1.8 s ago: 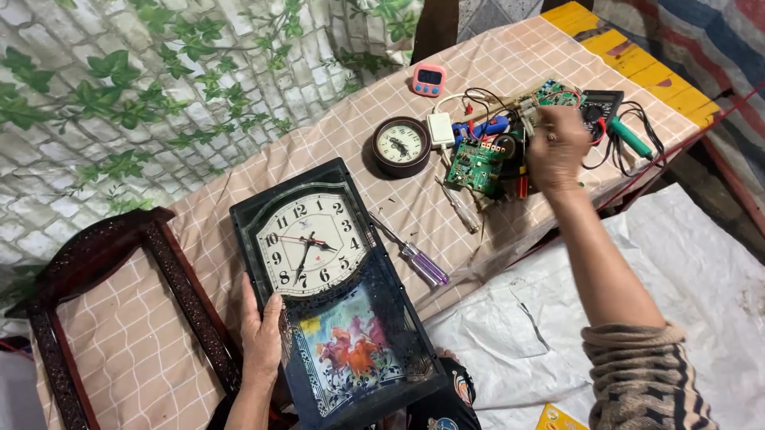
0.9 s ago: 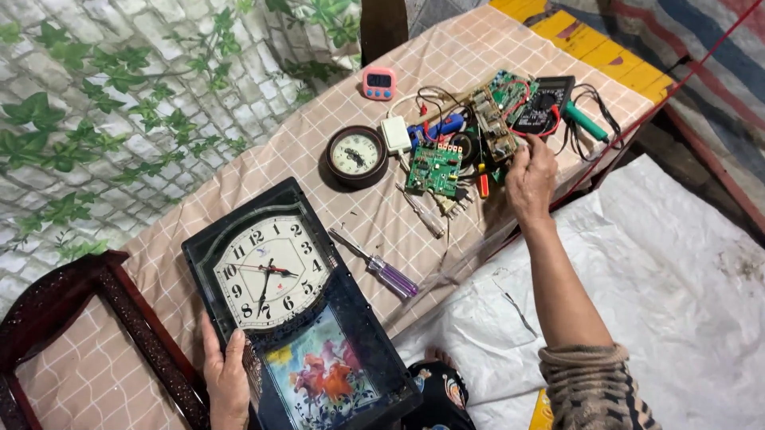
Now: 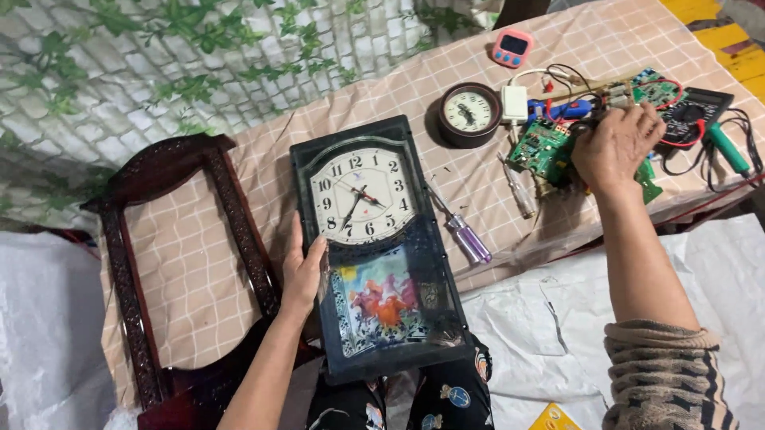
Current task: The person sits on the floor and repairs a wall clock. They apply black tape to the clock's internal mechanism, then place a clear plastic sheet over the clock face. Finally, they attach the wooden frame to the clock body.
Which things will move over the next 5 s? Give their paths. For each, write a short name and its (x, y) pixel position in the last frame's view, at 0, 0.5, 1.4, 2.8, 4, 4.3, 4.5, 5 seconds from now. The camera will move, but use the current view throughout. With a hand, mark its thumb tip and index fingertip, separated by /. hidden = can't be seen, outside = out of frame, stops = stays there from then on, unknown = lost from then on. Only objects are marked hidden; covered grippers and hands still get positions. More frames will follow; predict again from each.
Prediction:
black tape roll: (613, 120) (625, 111) (435, 298) (414, 412) (398, 418) (405, 417) (406, 415) (417, 404)
left hand: (323, 242)/(299, 214) (322, 244)/(301, 220) (428, 311)/(429, 277) outside/(419, 402) (396, 387)/(404, 380) (401, 379)/(407, 377) (406, 383)/(411, 385) (411, 384)/(411, 379)
right hand: (589, 131)/(607, 117) (620, 121)/(640, 102) (439, 314)/(433, 316) (434, 396)/(421, 392) outside outside outside/(424, 429) (431, 426)/(444, 390)

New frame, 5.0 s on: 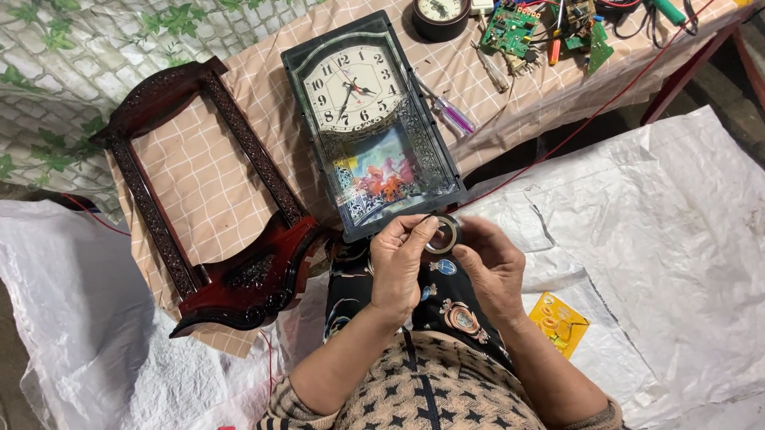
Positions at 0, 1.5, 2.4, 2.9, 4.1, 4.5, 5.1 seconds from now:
black tape roll: (440, 233) (466, 243) (461, 249) (462, 252) (460, 251) (456, 246) (472, 240)
left hand: (432, 217)/(431, 218) (455, 259)/(456, 240) (436, 250)/(446, 236) (440, 253)/(442, 245) (452, 236)/(455, 227) (450, 231)/(454, 233) (463, 244)/(467, 214)
right hand: (454, 246)/(462, 217) (487, 249)/(492, 241) (489, 245)/(486, 243) (484, 247)/(475, 227) (466, 273)/(482, 236) (470, 268)/(473, 260) (500, 239)/(491, 226)

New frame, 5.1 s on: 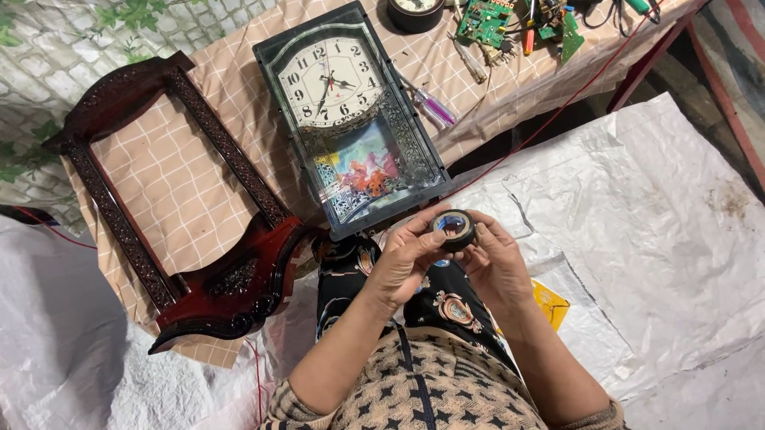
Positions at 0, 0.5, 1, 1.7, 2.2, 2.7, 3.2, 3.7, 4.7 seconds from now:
black tape roll: (454, 229) (447, 225) (442, 227) (429, 235) (430, 241) (429, 246) (427, 245) (428, 243) (428, 252)
left hand: (446, 233)/(448, 204) (458, 247)/(438, 203) (437, 245)/(427, 220) (427, 245)/(425, 223) (423, 257)/(421, 232) (433, 269)/(429, 244) (432, 263)/(427, 236) (428, 258)/(425, 232) (435, 278)/(418, 216)
right hand: (481, 227)/(471, 215) (468, 228)/(470, 209) (469, 228)/(465, 215) (451, 235)/(451, 219) (453, 240)/(454, 219) (456, 243)/(455, 242) (461, 247)/(458, 244) (458, 239)/(454, 241) (436, 240)/(423, 233)

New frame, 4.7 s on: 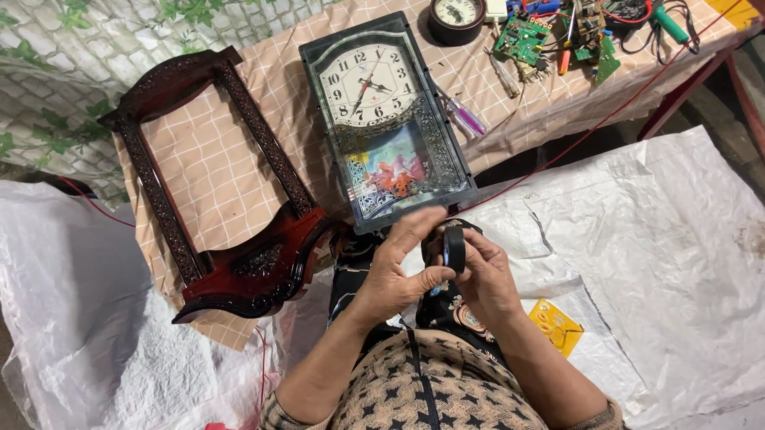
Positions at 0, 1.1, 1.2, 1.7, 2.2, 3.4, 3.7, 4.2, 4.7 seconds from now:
black tape roll: (452, 250) (410, 243) (415, 235) (440, 208) (449, 205) (463, 214) (461, 223) (456, 235) (440, 244)
left hand: (459, 271)/(447, 211) (402, 231)/(398, 218) (409, 223)/(405, 210) (426, 203)/(426, 184) (446, 212)/(438, 190) (459, 218)/(460, 196) (464, 230)/(473, 209) (466, 241)/(478, 203) (454, 247)/(462, 202)
right hand: (460, 241)/(447, 233) (436, 248)/(431, 237) (442, 240)/(437, 230) (468, 207)/(459, 196) (461, 215)/(462, 189) (474, 222)/(487, 196) (480, 228)/(477, 227) (475, 238)/(472, 237) (460, 250)/(458, 250)

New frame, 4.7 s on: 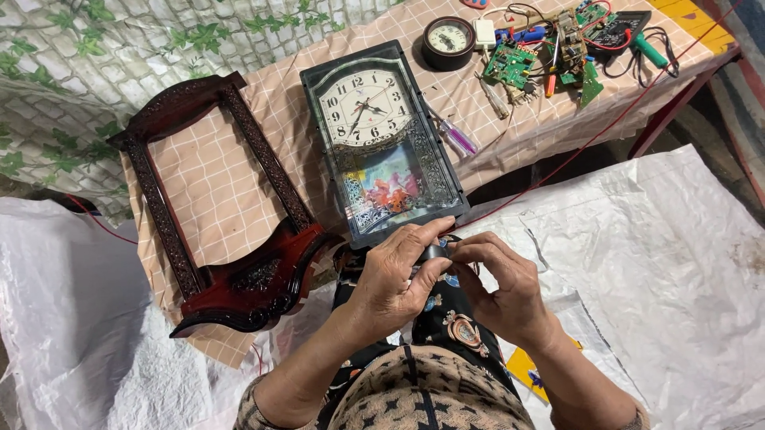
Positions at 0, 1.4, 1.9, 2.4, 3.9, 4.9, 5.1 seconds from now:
black tape roll: (434, 252) (424, 261) (415, 264) (429, 233) (415, 237) (414, 243) (418, 245)
left hand: (447, 254)/(453, 211) (439, 266)/(438, 222) (427, 245)/(423, 212) (413, 246)/(412, 216) (418, 251)/(407, 223) (409, 237)/(426, 233) (432, 268)/(422, 229)
right hand: (453, 258)/(451, 257) (439, 268)/(437, 268) (451, 259)/(445, 259) (449, 243)/(450, 223) (442, 230)/(429, 223) (444, 242)/(442, 239) (448, 239)/(444, 238)

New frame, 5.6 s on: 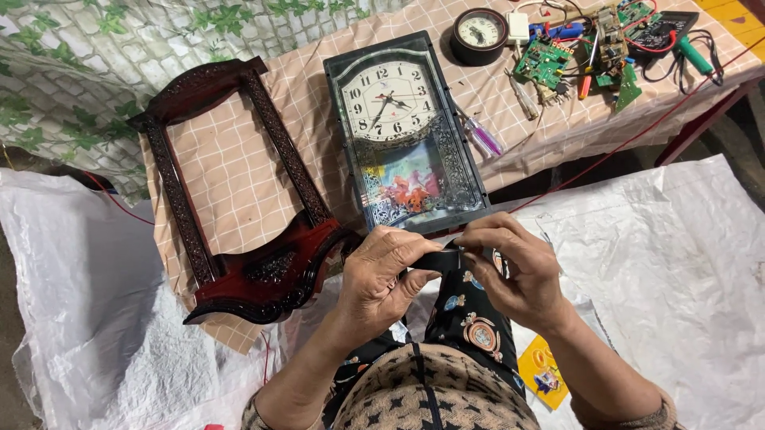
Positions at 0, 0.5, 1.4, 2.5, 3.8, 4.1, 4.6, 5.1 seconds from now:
black tape roll: (436, 260) (431, 267) (410, 260) (424, 258) (491, 233) (497, 224) (511, 196) (532, 188)
left hand: (440, 267)/(440, 243) (438, 273)/(438, 246) (418, 268)/(415, 246) (401, 257)/(419, 239) (501, 241)/(491, 224) (497, 228)/(485, 191) (515, 194)/(512, 177) (521, 179)/(517, 187)
right hand: (469, 252)/(460, 241) (463, 256)/(456, 257) (459, 277)/(454, 279) (450, 263)/(443, 244) (498, 227)/(478, 225) (500, 226)/(485, 230) (526, 210)/(504, 208) (517, 200)/(539, 164)

